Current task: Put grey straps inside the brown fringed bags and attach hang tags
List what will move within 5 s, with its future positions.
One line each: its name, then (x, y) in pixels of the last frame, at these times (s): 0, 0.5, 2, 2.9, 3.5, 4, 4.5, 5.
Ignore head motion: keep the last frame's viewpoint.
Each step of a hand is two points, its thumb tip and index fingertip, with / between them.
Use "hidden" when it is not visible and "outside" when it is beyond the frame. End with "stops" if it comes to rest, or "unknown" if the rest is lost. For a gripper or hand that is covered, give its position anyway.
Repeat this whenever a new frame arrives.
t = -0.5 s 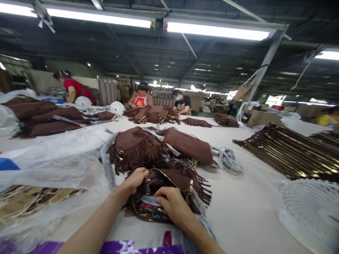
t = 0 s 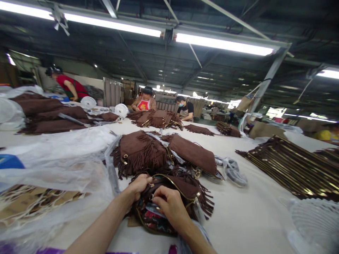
brown fringed bag: (167, 201) (164, 200) (172, 195) (176, 195) (175, 194) (174, 196) stops
coiled grey strap: (195, 236) (185, 231) (173, 215) (173, 215) (172, 214) (172, 215) (172, 218) (172, 218)
left hand: (156, 178)/(152, 181) (153, 176)/(153, 182) (164, 182)/(160, 188) (164, 188)/(160, 194) (164, 189)/(161, 195) (162, 183)/(159, 193) (160, 185)/(158, 194) (160, 184)/(156, 194)
right hand: (157, 200)/(154, 203) (153, 197)/(152, 197) (164, 175)/(166, 178) (168, 182)/(169, 174) (167, 175)/(163, 177) (164, 179)/(161, 182) stops

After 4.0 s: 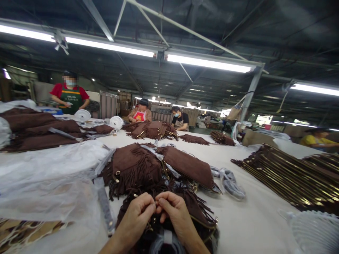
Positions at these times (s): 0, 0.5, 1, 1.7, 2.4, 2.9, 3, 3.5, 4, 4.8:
brown fringed bag: (169, 219) (170, 220) (171, 220) (169, 217) (170, 223) (169, 217) (167, 221) (167, 225) (160, 216) (158, 229)
coiled grey strap: (167, 244) (167, 247) (167, 248) outside outside hidden hidden hidden hidden hidden
left hand: (156, 203)/(153, 216) (154, 206)/(151, 217) (154, 205)/(150, 217) (152, 205)/(149, 216) (147, 221)/(150, 225) (151, 227)/(155, 238) (147, 223)/(148, 237) (146, 226)/(145, 239) (139, 239)/(152, 237) outside
right hand: (158, 199)/(155, 202) (156, 201)/(154, 205) (156, 201)/(154, 205) (157, 205)/(153, 212) outside (171, 230)/(166, 214) outside/(167, 222) outside (157, 252)/(148, 240) outside/(215, 253)

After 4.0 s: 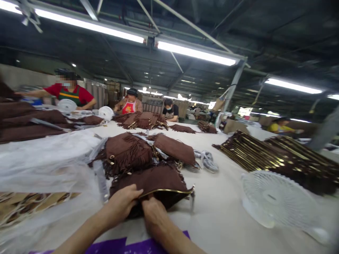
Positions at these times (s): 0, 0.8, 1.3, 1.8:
brown fringed bag: (151, 186) (149, 194) (154, 198) (165, 199)
left hand: (135, 201)/(145, 200) (179, 223)/(184, 233) (195, 228)/(194, 219) (123, 213)/(125, 211)
right hand: (149, 209)/(142, 203) (203, 206)/(192, 205) (200, 220)/(200, 227) (215, 210)/(213, 217)

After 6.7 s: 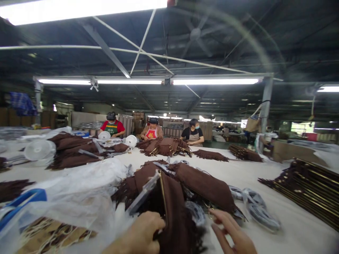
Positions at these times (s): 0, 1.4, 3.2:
brown fringed bag: (172, 212) (164, 241) hidden
left hand: (153, 241)/(156, 241) outside (36, 248)/(46, 245)

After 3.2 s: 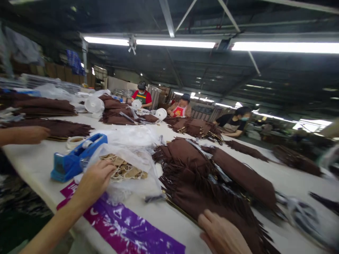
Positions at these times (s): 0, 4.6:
coiled grey strap: (313, 224) (284, 203)

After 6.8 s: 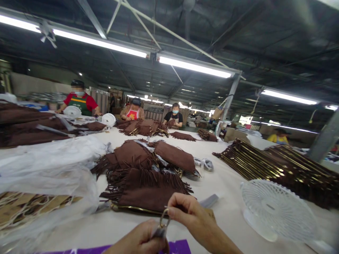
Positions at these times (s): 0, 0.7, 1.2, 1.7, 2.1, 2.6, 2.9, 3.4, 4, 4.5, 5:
brown fringed bag: (146, 192) (146, 192) (146, 192) (146, 192) (146, 192) (154, 194) (151, 194) (151, 196) (153, 194) (147, 194) (145, 204)
coiled grey strap: (160, 234) (161, 233) (160, 234) (168, 239) (171, 246) (178, 235) (208, 242) (177, 235) (189, 229) (190, 222) (190, 223)
left hand: (169, 243)/outside (169, 232)/(170, 243) (162, 210)/(163, 222) (169, 230)/(177, 223) (173, 207)/(173, 220) (168, 204)/(174, 192) (137, 190)/(136, 197) (136, 180)/(135, 187) (163, 205)/(172, 202) (165, 193)/(172, 194) (170, 195)/(177, 187)
right hand: (167, 212)/(173, 220) (169, 199)/(174, 209) (174, 217)/(169, 209) (174, 224)/(168, 216) (181, 220)/(178, 208) (192, 199)/(189, 206) (180, 209)/(179, 215) (156, 200)/(153, 205) (173, 188)/(173, 193) (179, 188)/(179, 194) (182, 192)/(181, 195)

